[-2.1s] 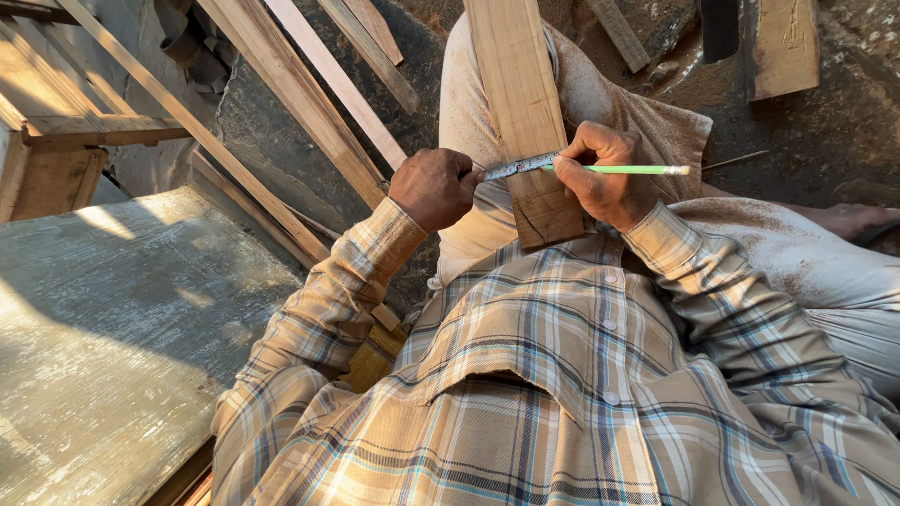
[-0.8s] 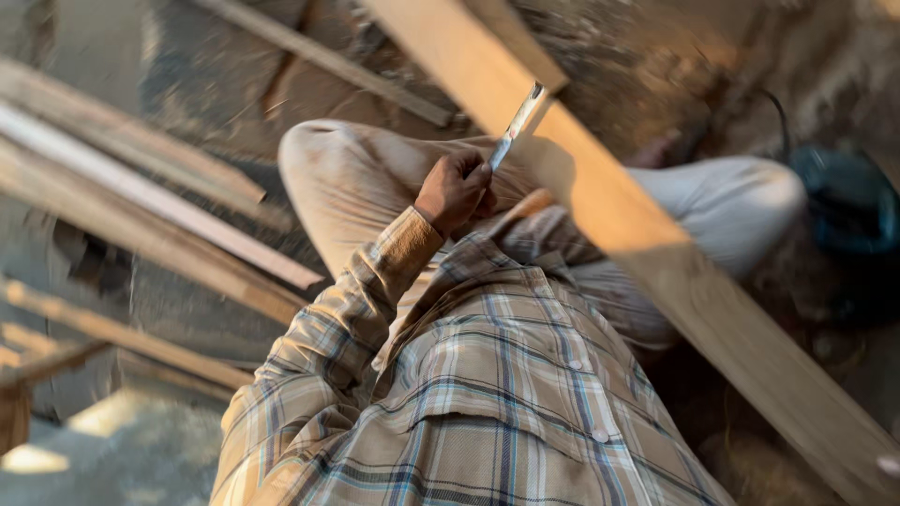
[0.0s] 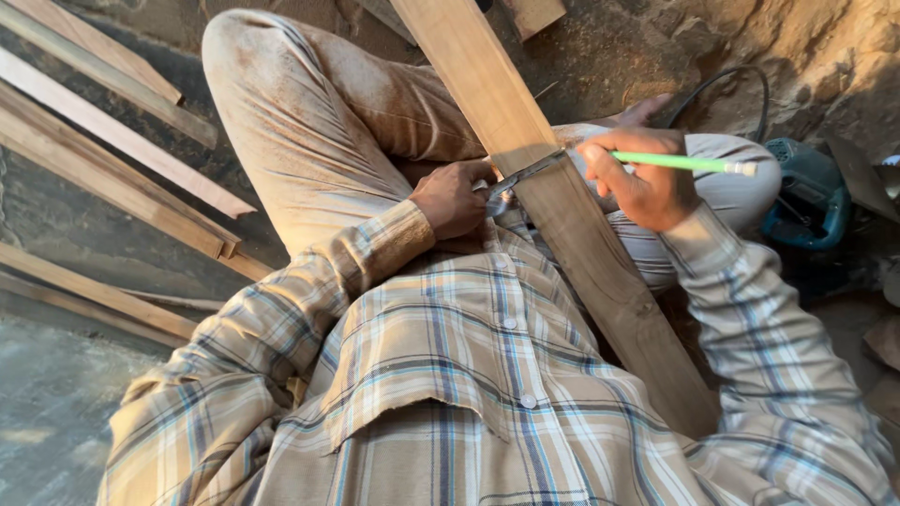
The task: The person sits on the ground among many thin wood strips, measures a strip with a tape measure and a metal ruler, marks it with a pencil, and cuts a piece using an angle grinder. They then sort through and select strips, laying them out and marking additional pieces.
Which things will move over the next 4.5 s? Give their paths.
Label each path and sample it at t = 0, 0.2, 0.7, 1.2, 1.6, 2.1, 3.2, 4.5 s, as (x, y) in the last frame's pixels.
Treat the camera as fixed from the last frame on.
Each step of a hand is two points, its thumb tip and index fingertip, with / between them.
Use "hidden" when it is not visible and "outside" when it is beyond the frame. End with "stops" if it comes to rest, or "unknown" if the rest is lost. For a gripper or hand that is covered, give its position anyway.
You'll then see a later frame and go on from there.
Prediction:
wide wooden plank: (541, 190) (541, 190) (541, 190) (541, 190) (541, 190) (505, 131) (577, 141) (535, 76)
green pencil: (668, 162) (672, 126) (617, 142) (607, 145) (596, 144) (563, 105) (772, 355) outside
blue tape measure with metal blade: (509, 183) (506, 183) (500, 189) (500, 191) (498, 191) (461, 120) (480, 29) (465, 47)
left hand: (490, 190)/(495, 185) (492, 192)/(498, 187) (476, 204)/(496, 197) (475, 203)/(501, 196) (476, 204)/(502, 193) (446, 135)/(454, 129) (451, 50)/(473, 50) (439, 64)/(464, 51)
right hand: (593, 153)/(588, 155) (589, 131)/(585, 139) (547, 164)/(556, 166) (544, 165)/(549, 167) (538, 161)/(548, 163) (526, 93)/(523, 98) (730, 359)/(748, 354) outside/(519, 2)

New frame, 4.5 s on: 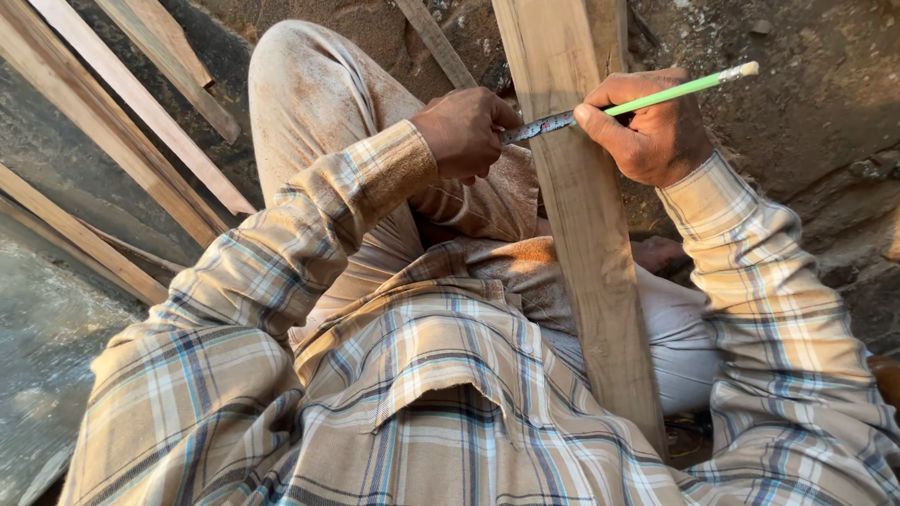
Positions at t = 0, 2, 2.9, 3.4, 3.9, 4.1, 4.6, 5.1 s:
wide wooden plank: (579, 197) (702, 462) (608, 214) (550, 63) (559, 49) (531, 19) (445, 85) (450, 79)
green pencil: (671, 93) outside (690, 296) (665, 151) outside (631, 97) (521, 157) (542, 140)
blue tape measure with metal blade: (523, 132) hidden outside outside outside outside outside outside
left hand: (491, 142)/(520, 131) (556, 168)/(562, 165) outside outside outside outside outside outside
right hand: (582, 116)/(592, 118) (714, 489)/outside unknown

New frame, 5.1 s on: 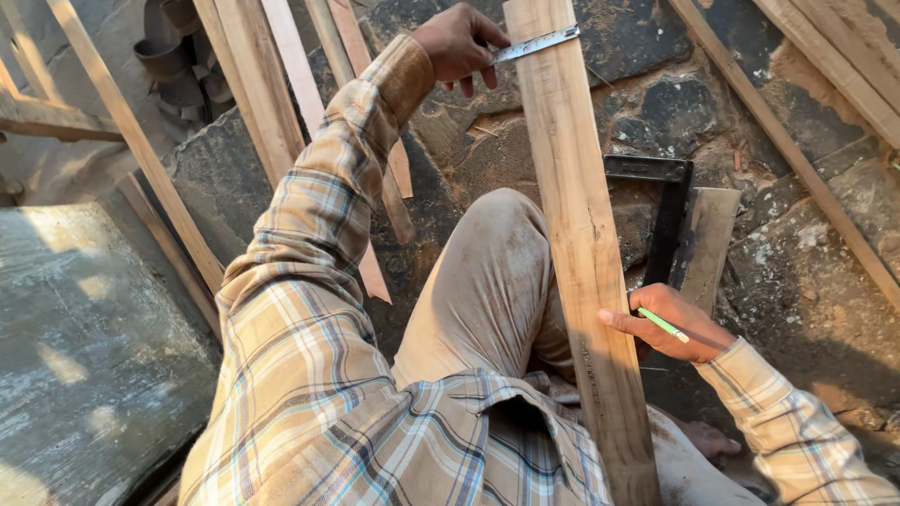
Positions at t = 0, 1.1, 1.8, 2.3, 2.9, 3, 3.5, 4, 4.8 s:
wide wooden plank: (584, 246) (588, 237) (588, 237) (588, 237) (609, 240) (682, 228) (800, 247) (726, 232) (695, 234)
green pencil: (661, 323) (589, 8) (580, 19) (743, 404) (715, 500) (780, 498) (842, 350) (737, 221) (703, 491)
blue tape measure with metal blade: (517, 51) (514, 48) (512, 51) (487, 12) (446, 219) (445, 228) (444, 233) stops
left hand: (489, 56)/(509, 39) (489, 51)/(511, 37) (492, 52)/(511, 39) (472, 36)/(482, 37) (454, 194)/(461, 185) (455, 202)/(463, 202) (463, 208)/(465, 201) (728, 425)/(720, 401) (749, 73)/(748, 69)
right hand: (606, 317)/(632, 338) (561, 14)/(564, 30) (556, 17)/(561, 30) (696, 348)/(685, 341) (694, 448)/(686, 461) (728, 442)/(719, 456) (855, 318)/(833, 351) (773, 218)/(770, 228) (678, 453)/(709, 455)

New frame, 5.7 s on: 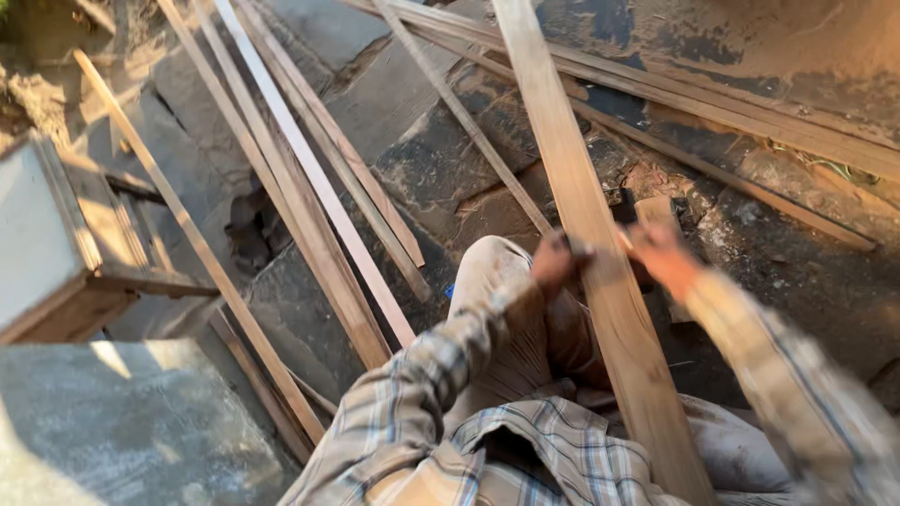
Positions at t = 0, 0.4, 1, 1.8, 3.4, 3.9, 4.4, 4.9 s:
wide wooden plank: (598, 246) (594, 271) (561, 203) (493, 238) (485, 243) stops
green pencil: (626, 242) (668, 321) (610, 262) (510, 262) (600, 313) (603, 315) (604, 315) (485, 403)
narrow straight wood strip: (288, 197) (288, 197) (288, 197) (297, 238) (232, 267) (269, 277) (317, 289) (379, 305)
left hand: (595, 248)/(592, 238) (546, 123)/(550, 124) (558, 143)/(544, 140) (368, 295)/(363, 294) (242, 226)/(260, 228) unknown
right hand: (612, 234)/(627, 244) (610, 316)/(608, 315) (564, 253)/(587, 259) (501, 257)/(521, 256) (593, 300)/(601, 297) (594, 300)/(603, 298) (591, 298)/(600, 298) (458, 401)/(468, 355)

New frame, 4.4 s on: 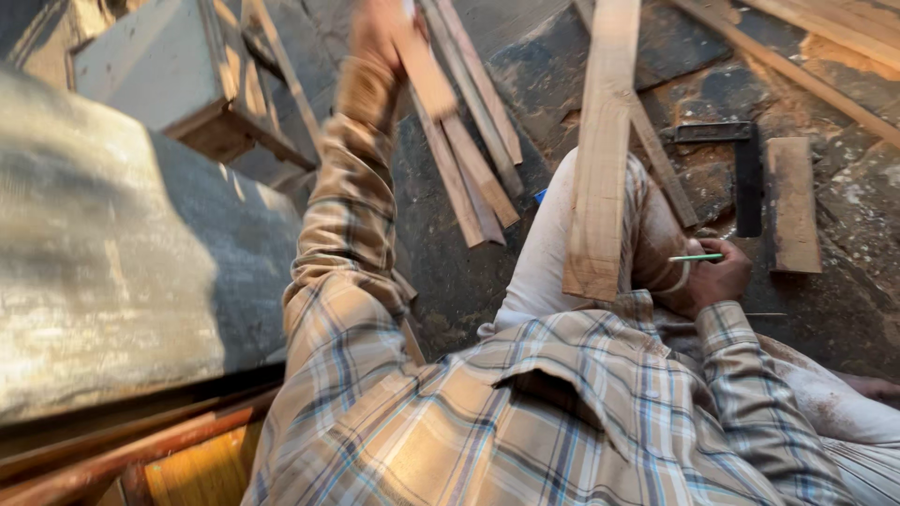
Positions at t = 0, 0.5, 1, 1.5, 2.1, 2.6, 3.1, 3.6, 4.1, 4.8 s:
wide wooden plank: (605, 141) (605, 141) (605, 141) (616, 151) (615, 174) (615, 177) (604, 210) (605, 214) (604, 209) (615, 150)
green pencil: (696, 257) (567, 289) (582, 294) (578, 299) (573, 298) (569, 301) (585, 313) (582, 315) (579, 316) (573, 309)
narrow straight wood strip: (455, 104) (506, 112) (590, 123) (604, 134) (598, 142) (599, 144) (588, 187) (590, 187) (590, 181) (600, 131)
right hand: (687, 235)/(696, 239) (542, 279)/(559, 242) (557, 286)/(588, 244) (555, 288)/(588, 256) (549, 290)/(582, 256) (546, 293)/(577, 261) (552, 315)/(590, 297) (554, 319)/(579, 293) (553, 317)/(578, 299) (551, 309)/(582, 301)

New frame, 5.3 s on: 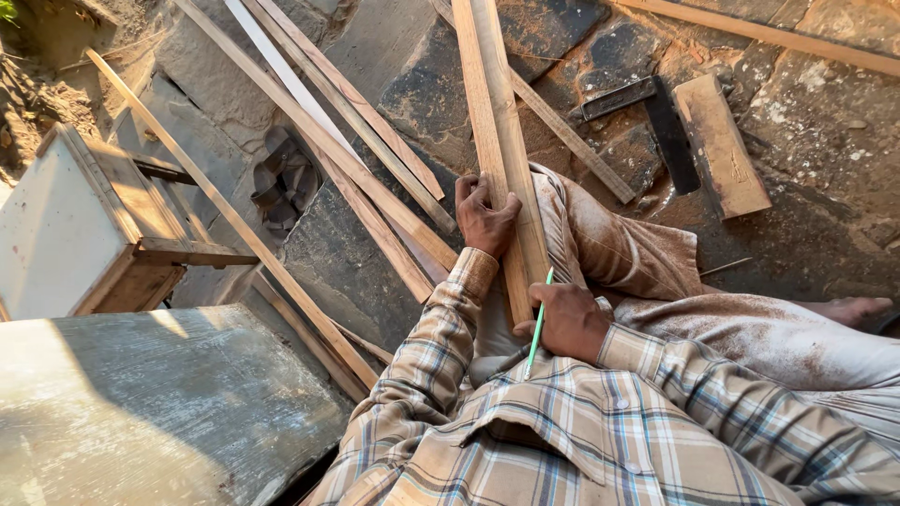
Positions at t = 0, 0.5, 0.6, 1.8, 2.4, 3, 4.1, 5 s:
wide wooden plank: (517, 148) (519, 163) (519, 165) (523, 175) (519, 149) (532, 213) (552, 183) (552, 183)
green pencil: (539, 323) (541, 324) (540, 325) (545, 327) (538, 314) (549, 324) (613, 284) outside
narrow straight wood strip: (488, 148) (490, 160) (490, 161) (496, 172) (491, 153) (501, 199) (505, 170) (533, 148)
left hand: (512, 195)/(486, 175) (513, 198)/(486, 177) (513, 197)/(486, 177) (516, 197)/(489, 179) (516, 182)/(497, 173) (513, 186)/(486, 167) (514, 180)/(500, 156) (545, 193)/(534, 120)
right hand: (516, 335)/(541, 308) (516, 338)/(541, 313) (516, 339)/(542, 314) (516, 340)/(546, 317) (514, 317)/(541, 305) (517, 322)/(540, 313) (572, 243)/(569, 245) outside

